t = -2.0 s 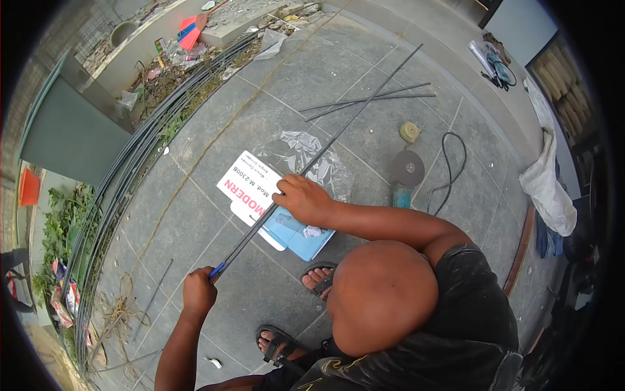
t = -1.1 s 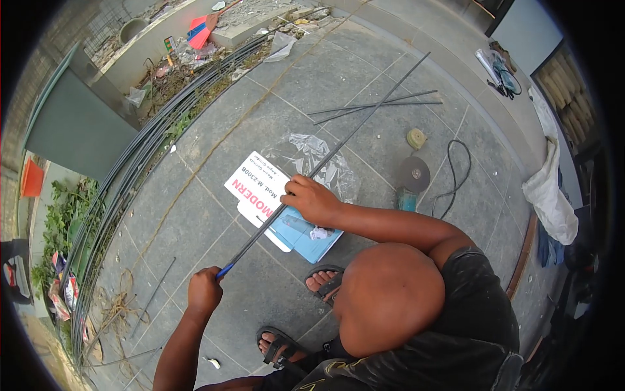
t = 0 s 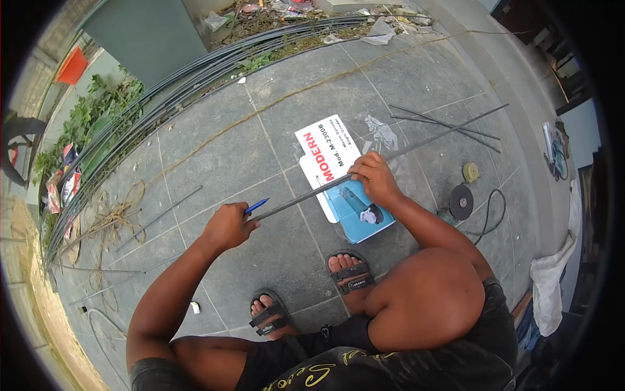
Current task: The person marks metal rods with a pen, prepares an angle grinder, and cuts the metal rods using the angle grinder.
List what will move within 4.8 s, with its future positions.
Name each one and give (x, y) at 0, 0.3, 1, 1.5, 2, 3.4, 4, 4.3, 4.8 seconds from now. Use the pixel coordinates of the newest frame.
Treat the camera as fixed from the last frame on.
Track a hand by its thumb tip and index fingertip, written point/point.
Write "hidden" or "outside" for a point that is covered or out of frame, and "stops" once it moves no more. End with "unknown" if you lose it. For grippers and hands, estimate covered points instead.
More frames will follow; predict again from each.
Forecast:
blue pen: (255, 206) (196, 220) (189, 246) (194, 246) hidden hidden (165, 250) (168, 251) (197, 222)
long metal rod: (269, 213) (220, 235) (200, 245) (203, 243) (203, 244) (203, 245) (185, 253) (200, 244) (322, 167)
shorter metal rod: (327, 187) (294, 202) (271, 212) (275, 211) (275, 212) (271, 213) (307, 194) (327, 184) (395, 126)
left hand: (256, 222)/(244, 221) (189, 226)/(183, 229) (178, 249)/(180, 253) (181, 251)/(184, 253) (184, 251)/(186, 254) (181, 255)/(181, 260) (166, 267)/(162, 257) (167, 262)/(165, 261) (197, 233)/(194, 228)
right hand: (355, 176)/(352, 172) (355, 177)/(350, 172) (356, 174)/(350, 170) (357, 175)/(351, 170) (357, 174)/(351, 170) (357, 175)/(350, 171) (358, 171)/(354, 168) (382, 158)/(376, 154) (441, 117)/(440, 112)

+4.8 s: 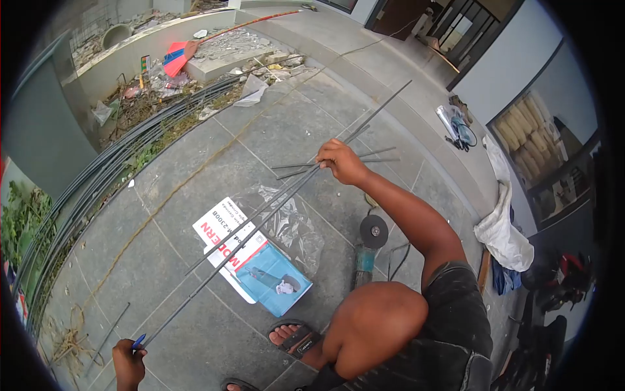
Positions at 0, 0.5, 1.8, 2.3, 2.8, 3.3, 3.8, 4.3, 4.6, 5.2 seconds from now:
blue pen: (139, 342) (196, 298) (178, 324) (185, 324) (183, 325) (183, 325) (183, 324) (148, 318) (133, 354) (131, 366)
long metal rod: (220, 266) (231, 271) (213, 291) (213, 288) (215, 286) (213, 287) (213, 288) (204, 296) (181, 318) (166, 335)
shorter metal rod: (278, 195) (317, 159) (237, 264) (239, 257) (243, 252) (245, 250) (243, 251) (229, 271) (199, 301) (180, 322)
left hand: (144, 352)/(138, 349) (194, 308)/(187, 308) (181, 333)/(175, 322) (176, 329)/(174, 321) (175, 330)/(175, 322) (175, 328)/(176, 322) (179, 328)/(177, 322) (151, 331)/(146, 321) (132, 365)/(126, 357) (128, 377)/(129, 372)
right hand: (322, 166)/(320, 162) (360, 145)/(357, 140) (242, 268)/(238, 268) (239, 270)/(236, 269) (238, 274)/(236, 273) (236, 273)/(237, 271) (234, 270)/(229, 270) (235, 268)/(232, 268) (235, 267)/(227, 268) (235, 264)/(229, 263)

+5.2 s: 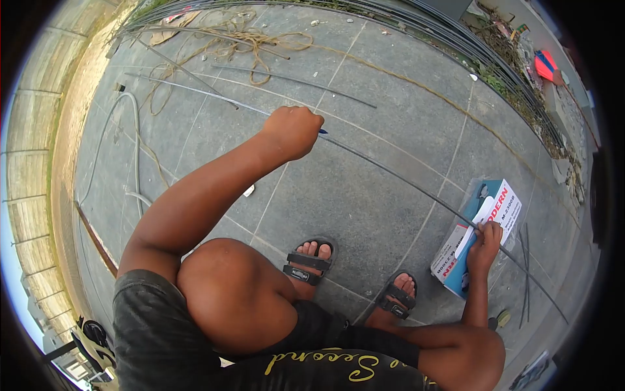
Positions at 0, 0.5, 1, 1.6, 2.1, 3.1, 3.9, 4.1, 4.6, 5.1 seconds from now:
blue pen: (321, 131) (324, 135) hidden hidden hidden (317, 118) (465, 187) (482, 205) (524, 238) (527, 234)
long metal rod: (400, 178) (403, 179) (406, 180) (404, 180) (405, 181) (428, 188) (535, 260) (543, 271) (545, 276) (533, 268)
shorter metal rod: (430, 195) (431, 197) (435, 198) (433, 197) (433, 198) (455, 212) (532, 259) (537, 266) (536, 288) (519, 306)
left hand: (301, 130)/(307, 128) (305, 136)/(309, 135) (307, 141)/(314, 138) (306, 138)/(313, 135) (306, 144)/(313, 141) (305, 129)/(302, 124) (458, 203)/(457, 195) (477, 218)/(475, 211) (516, 250)/(515, 239) (521, 243)/(526, 231)
right hand: (482, 232)/(483, 227) (481, 233)/(482, 227) (481, 234)/(482, 226) (481, 233)/(482, 226) (481, 233)/(483, 226) (499, 243)/(501, 238) (550, 280)/(554, 277) (556, 289)/(559, 285) (550, 316)/(554, 312) (538, 336)/(543, 333)

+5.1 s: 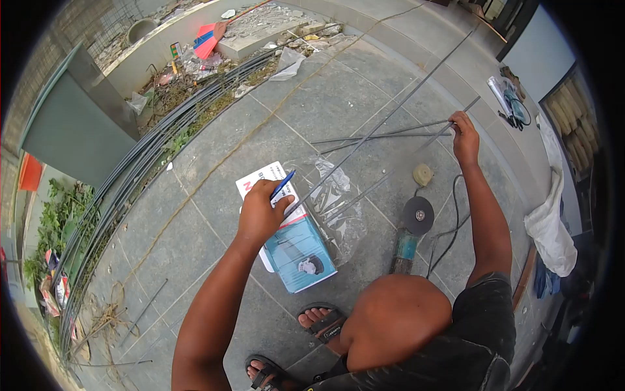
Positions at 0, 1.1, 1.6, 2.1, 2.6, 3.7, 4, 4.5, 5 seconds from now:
blue pen: (281, 185) (204, 302) (204, 296) (210, 294) (210, 293) (164, 331) (168, 326) (170, 326) (174, 332)
long metal rod: (332, 170) (288, 215) (292, 209) (294, 205) (292, 208) (257, 241) (234, 265) stops
shorter metal rod: (402, 164) (263, 236) (264, 233) (264, 230) (268, 229) (232, 265) (224, 274) stops
left hand: (286, 199)/(278, 186) (214, 311)/(204, 301) (206, 299)/(202, 294) (208, 297)/(205, 290) (209, 295)/(205, 291) (160, 336)/(159, 334) (164, 332)/(163, 329) (165, 330)/(165, 328) (169, 335)/(169, 332)
right hand: (454, 127)/(451, 120) (275, 243)/(275, 238) (279, 236)/(277, 230) (281, 232)/(280, 229) (281, 227)/(279, 226) (284, 218)/(271, 214) stops

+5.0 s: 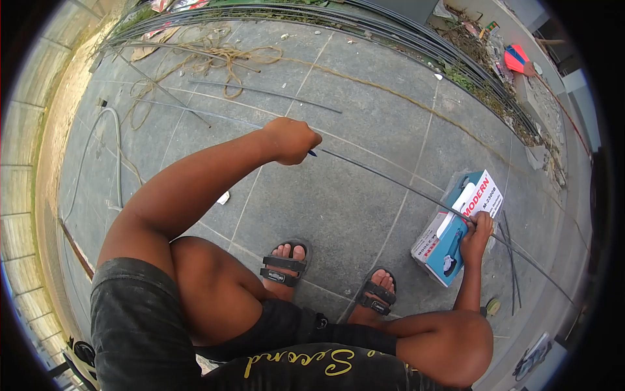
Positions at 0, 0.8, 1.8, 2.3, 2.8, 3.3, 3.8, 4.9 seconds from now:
blue pen: (311, 152) (316, 145) (294, 119) (396, 160) (474, 213) (380, 156) (390, 159) (420, 191)
long metal rod: (446, 207) (446, 208) (488, 221) (533, 259) (514, 243) (493, 233) (507, 245) (507, 249)
shorter metal rod: (418, 192) (418, 193) (457, 213) (509, 238) (494, 274) (475, 260) (464, 235) (470, 223)
left hand: (303, 147)/(304, 145) (302, 141)/(308, 140) (291, 128)/(285, 125) (394, 168)/(386, 166) (467, 220)/(463, 211) (371, 172)/(375, 160) (382, 170)/(382, 165) (418, 204)/(417, 193)
right hand: (472, 225)/(475, 216) (472, 225)/(475, 217) (494, 232)/(497, 228) (528, 260)/(531, 257) (517, 296)/(520, 292) (508, 279)/(511, 275) (484, 247)/(485, 242) (483, 239)/(485, 236)

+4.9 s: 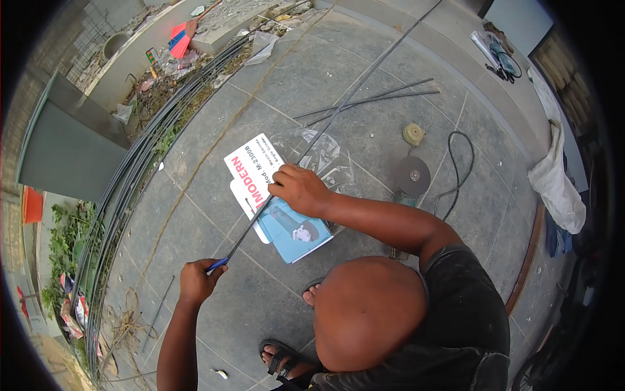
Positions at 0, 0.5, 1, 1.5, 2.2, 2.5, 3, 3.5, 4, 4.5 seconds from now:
blue pen: (217, 264) (221, 265) (170, 294) (180, 316) (186, 314) (186, 315) (183, 314) (187, 314) (189, 323) (189, 316)
long metal rod: (312, 144) (312, 143) (286, 172) (277, 184) (243, 225) stops
shorter metal rod: (270, 197) (270, 198) (255, 223) (247, 236) (230, 255) stops
left hand: (226, 269)/(220, 264) (225, 268)/(222, 264) (167, 299)/(166, 295) (177, 321)/(176, 318) (180, 320)/(183, 316) (180, 321)/(183, 317) (178, 317)/(180, 316) (181, 316)/(182, 316) (181, 327)/(184, 325) (183, 321)/(185, 318)

